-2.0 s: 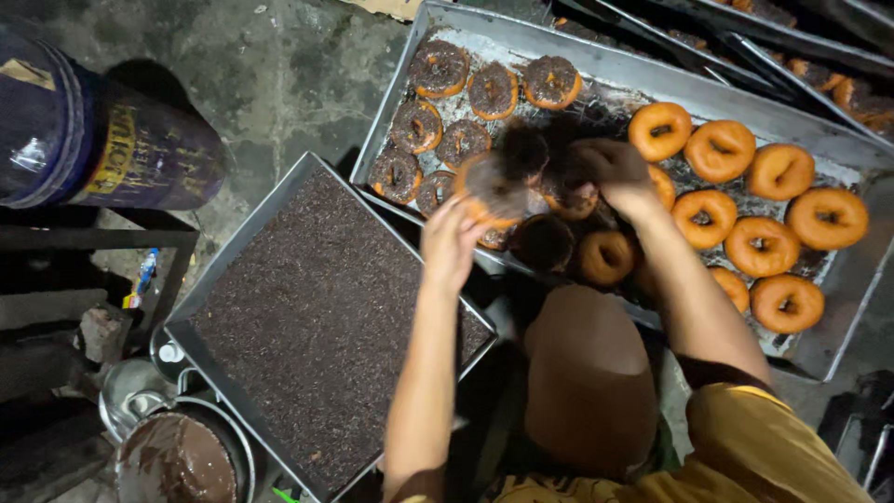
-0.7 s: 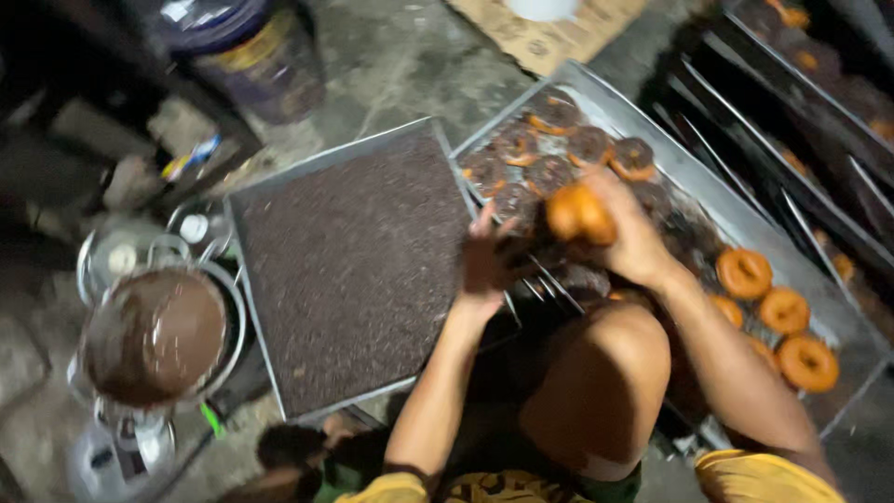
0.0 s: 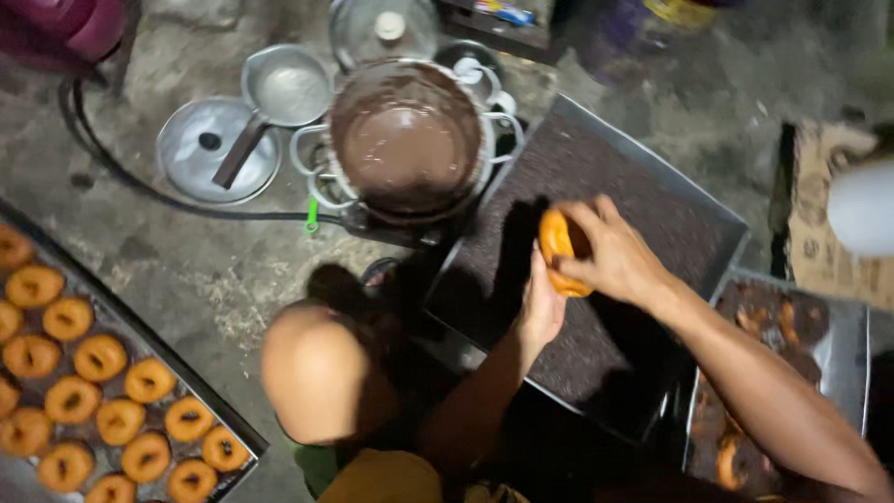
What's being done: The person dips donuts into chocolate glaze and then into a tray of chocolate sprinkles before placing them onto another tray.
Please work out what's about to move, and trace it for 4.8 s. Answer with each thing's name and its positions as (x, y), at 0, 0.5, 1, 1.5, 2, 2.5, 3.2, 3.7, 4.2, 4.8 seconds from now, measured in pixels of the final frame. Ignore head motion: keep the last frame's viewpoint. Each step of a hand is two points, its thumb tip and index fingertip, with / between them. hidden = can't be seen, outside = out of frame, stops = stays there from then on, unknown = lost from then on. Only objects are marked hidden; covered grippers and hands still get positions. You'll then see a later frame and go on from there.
ring donut: (562, 243) (359, 149) (375, 149) (570, 237) (603, 225) (607, 233) (717, 263) outside (841, 471) (841, 471)
ring donut: (566, 277) (556, 256) (545, 235) (535, 214) (571, 245) (595, 234) (623, 274) (597, 252) (749, 396) (792, 467)
ring donut: outside outside outside outside outside outside outside outside outside (781, 500)
left hand: (539, 249)/(568, 238) (563, 264)/(575, 245) (550, 265)/(559, 238) (514, 210)/(531, 184) (543, 226)/(562, 213) (592, 252)/(578, 217) (592, 271)/(594, 254) (556, 245)/(553, 230) (691, 358)/(693, 357) (669, 424)/(674, 428)
right hand: (555, 263)/(554, 203) (379, 158)/(362, 137) (394, 126)/(378, 138) (572, 257)/(579, 212) (585, 246)/(597, 210) (610, 230)/(598, 212) (701, 261)/(697, 254) (807, 501)/(800, 493) (737, 462)/(730, 445) (684, 498)/(698, 491)

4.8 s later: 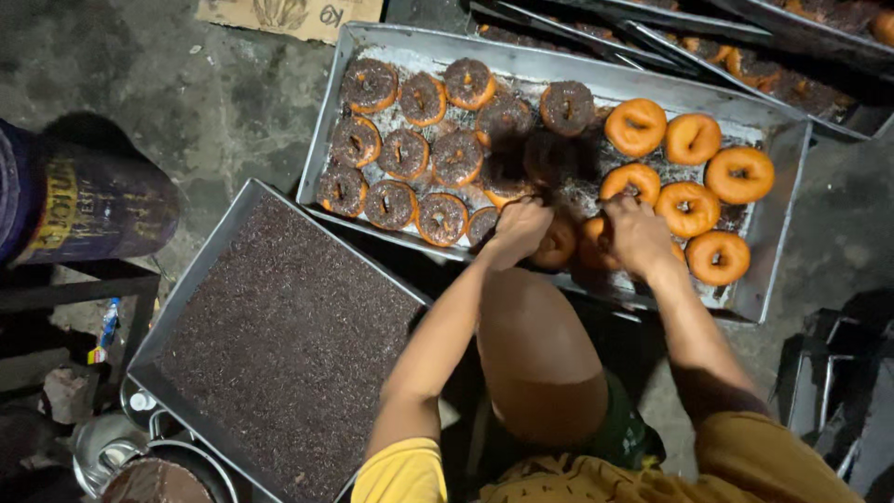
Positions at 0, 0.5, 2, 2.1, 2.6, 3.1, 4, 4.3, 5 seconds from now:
ring donut: (550, 240) (430, 232) outside outside (316, 421) (301, 438) (280, 451) (244, 457) (270, 433)
ring donut: (601, 242) hidden outside outside outside outside outside outside (212, 405)
left hand: (532, 227)/(541, 219) (440, 240)/(424, 219) (279, 452)/(264, 422) (277, 458)/(270, 421) (324, 377)/(324, 349) (318, 409)/(326, 372) (289, 417)/(281, 393) (295, 409)/(267, 408) (304, 397)/(273, 405)
right hand: (608, 231)/(606, 209) (591, 192)/(588, 187) (285, 475)/(236, 461) (259, 492)/(204, 480) (227, 477)/(204, 488) (169, 473)/(188, 476) (291, 419)/(253, 408) (301, 376)/(285, 360) (298, 292)/(303, 289)

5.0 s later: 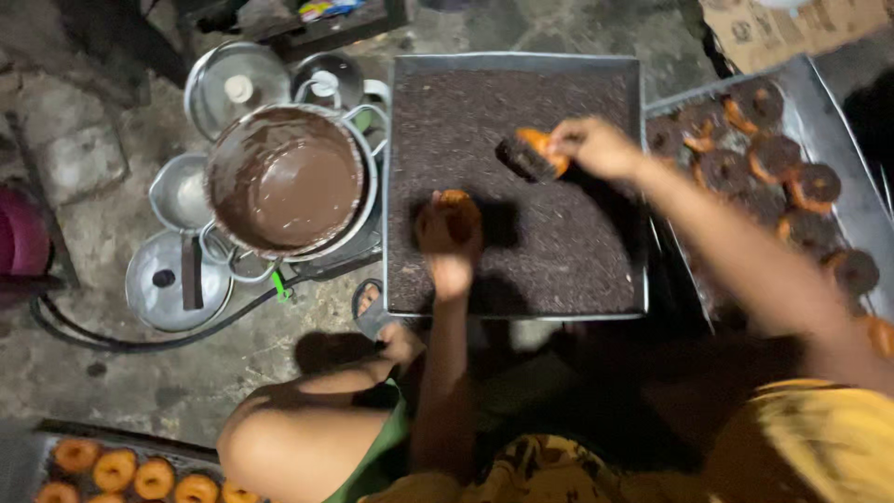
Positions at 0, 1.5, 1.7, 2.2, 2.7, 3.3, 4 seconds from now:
ring donut: (453, 221) (778, 314) (770, 314) (823, 305) stops
ring donut: (532, 154) (862, 313) stops
ring donut: hidden (767, 372) (767, 372) (776, 364) (795, 200) (459, 220) (264, 209)
ring donut: hidden (740, 395) (740, 395) (718, 322) (681, 203) (472, 241) hidden
left hand: (472, 224)/(448, 203) (705, 250)/(707, 241) (669, 223)/(670, 215) (590, 198)/(592, 189) (659, 179)/(711, 155) (438, 234)/(449, 200) (445, 233)/(474, 209)
right hand: (551, 148)/(548, 151) (790, 331)/(791, 317) (790, 338)/(796, 329) (748, 362)/(812, 349) (797, 232)/(816, 165) (459, 238)/(434, 194) (259, 188)/(264, 202)

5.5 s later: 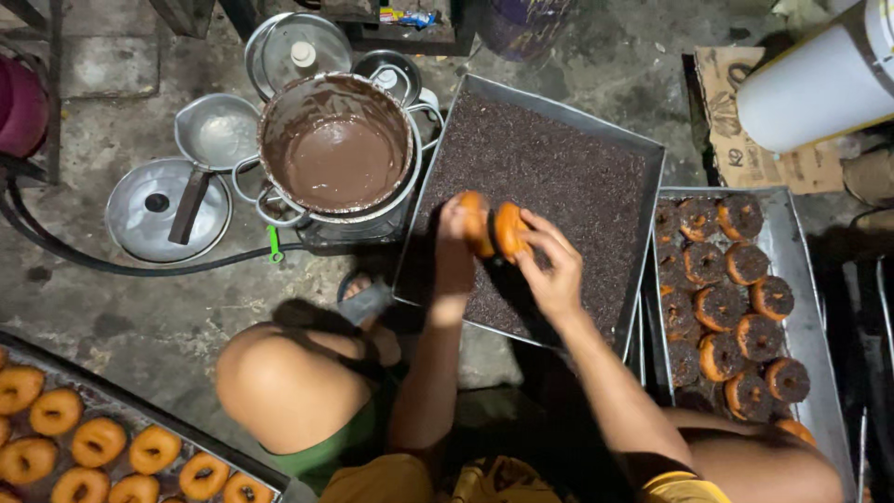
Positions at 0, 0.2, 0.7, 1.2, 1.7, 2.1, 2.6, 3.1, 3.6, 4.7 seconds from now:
ring donut: (508, 231) (530, 214) (528, 222) (781, 257) (708, 438) (745, 451) (809, 473) (809, 473) (809, 473) hidden
ring donut: (474, 224) (497, 234) (492, 229) (495, 253) (697, 257) (826, 408) outside outside outside hidden
ring donut: outside outside outside outside outside outside outside outside outside (838, 385)
ring donut: outside outside outside outside outside outside outside outside hidden (786, 363)
left hand: (457, 211)/(471, 198) (510, 243)/(500, 216) (500, 244)/(480, 230) (478, 261)/(476, 255) (610, 232)/(613, 225) (751, 359)/(755, 363) (675, 292)/(680, 284) (602, 268)/(606, 262) (578, 258)/(585, 251) (623, 324)/(683, 297)
right hand: (523, 248)/(522, 233) (549, 211)/(542, 205) (540, 232)/(534, 227) (785, 269)/(777, 256) (731, 466)/(729, 453) (792, 425)/(774, 394) outside/(759, 498) (779, 502)/(813, 500) outside (771, 365)/(790, 341)

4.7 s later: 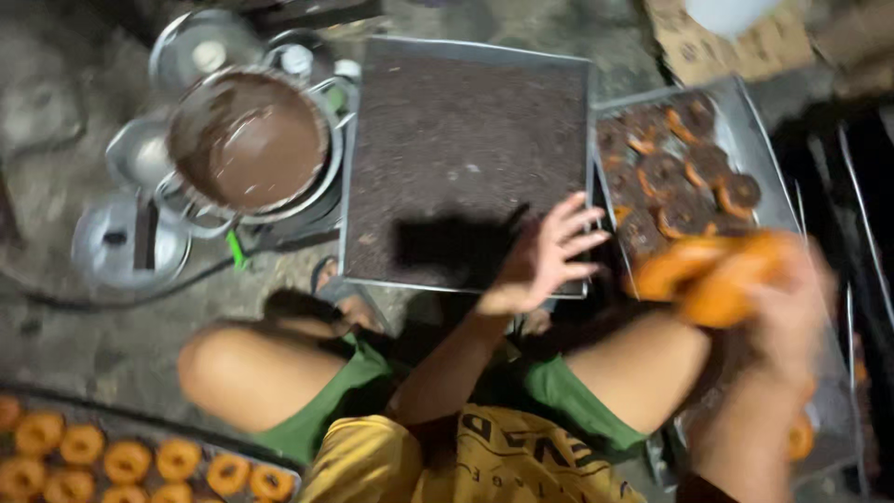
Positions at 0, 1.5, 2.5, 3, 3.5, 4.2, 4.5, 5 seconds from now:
ring donut: (733, 281) (234, 202) (364, 226) (411, 161) (435, 149) (785, 423) (739, 415) (785, 425)
ring donut: (677, 270) hidden (367, 197) (359, 212) (365, 190) (395, 178) (548, 197) (707, 300)
left hand: (521, 262)/(577, 223) (406, 223)/(433, 201) (374, 197)/(378, 180) (380, 204)/(360, 189) (395, 206)/(371, 188) (385, 176)/(383, 170) (506, 192)/(513, 189) (656, 277)/(664, 279)
right hand: (691, 275)/(706, 248) (240, 192)/(243, 191) (397, 240)/(386, 206) (439, 162)/(434, 149) (460, 140)/(458, 137) (818, 450)/(811, 438) (763, 438)/(763, 426) (721, 316)/(700, 289)

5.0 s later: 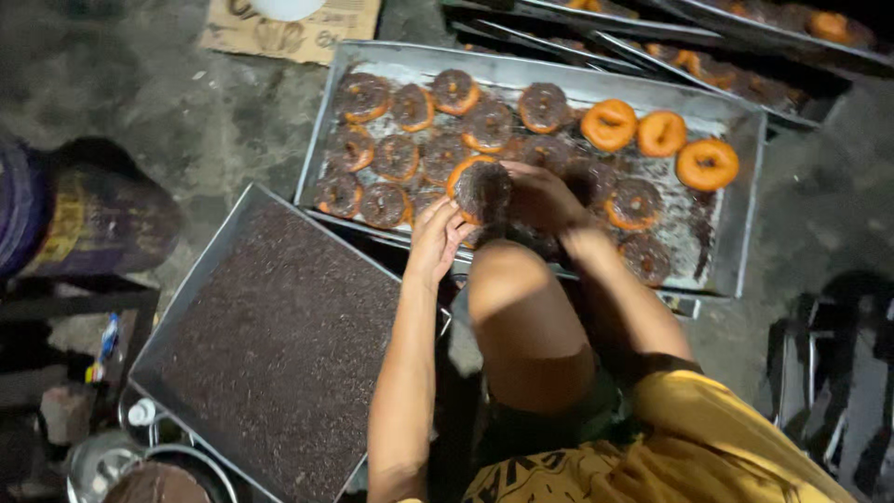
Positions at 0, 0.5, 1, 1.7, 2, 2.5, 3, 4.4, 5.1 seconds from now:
ring donut: (481, 189) (681, 206) hidden hidden hidden hidden hidden hidden hidden
ring donut: (661, 134) (661, 134) (658, 117) (265, 416) (247, 465) (275, 453) hidden hidden (256, 461)
ring donut: (707, 165) (707, 165) (691, 103) outside outside outside outside outside outside
left hand: (452, 202)/(461, 194) (355, 270)/(330, 255) (342, 316)/(328, 305) (386, 323)/(328, 284) (285, 391)/(275, 361) (303, 388)/(298, 367) (303, 381)/(303, 355) (288, 385)/(293, 356) (285, 405)/(292, 374)
right hand: (515, 174)/(489, 170) (696, 173)/(687, 166) (671, 131)/(715, 90) (395, 318)/(379, 294) (307, 358)/(294, 338) (149, 463)/(138, 455) (158, 483)/(175, 484) (154, 502)/(149, 492) (136, 476)/(151, 483)

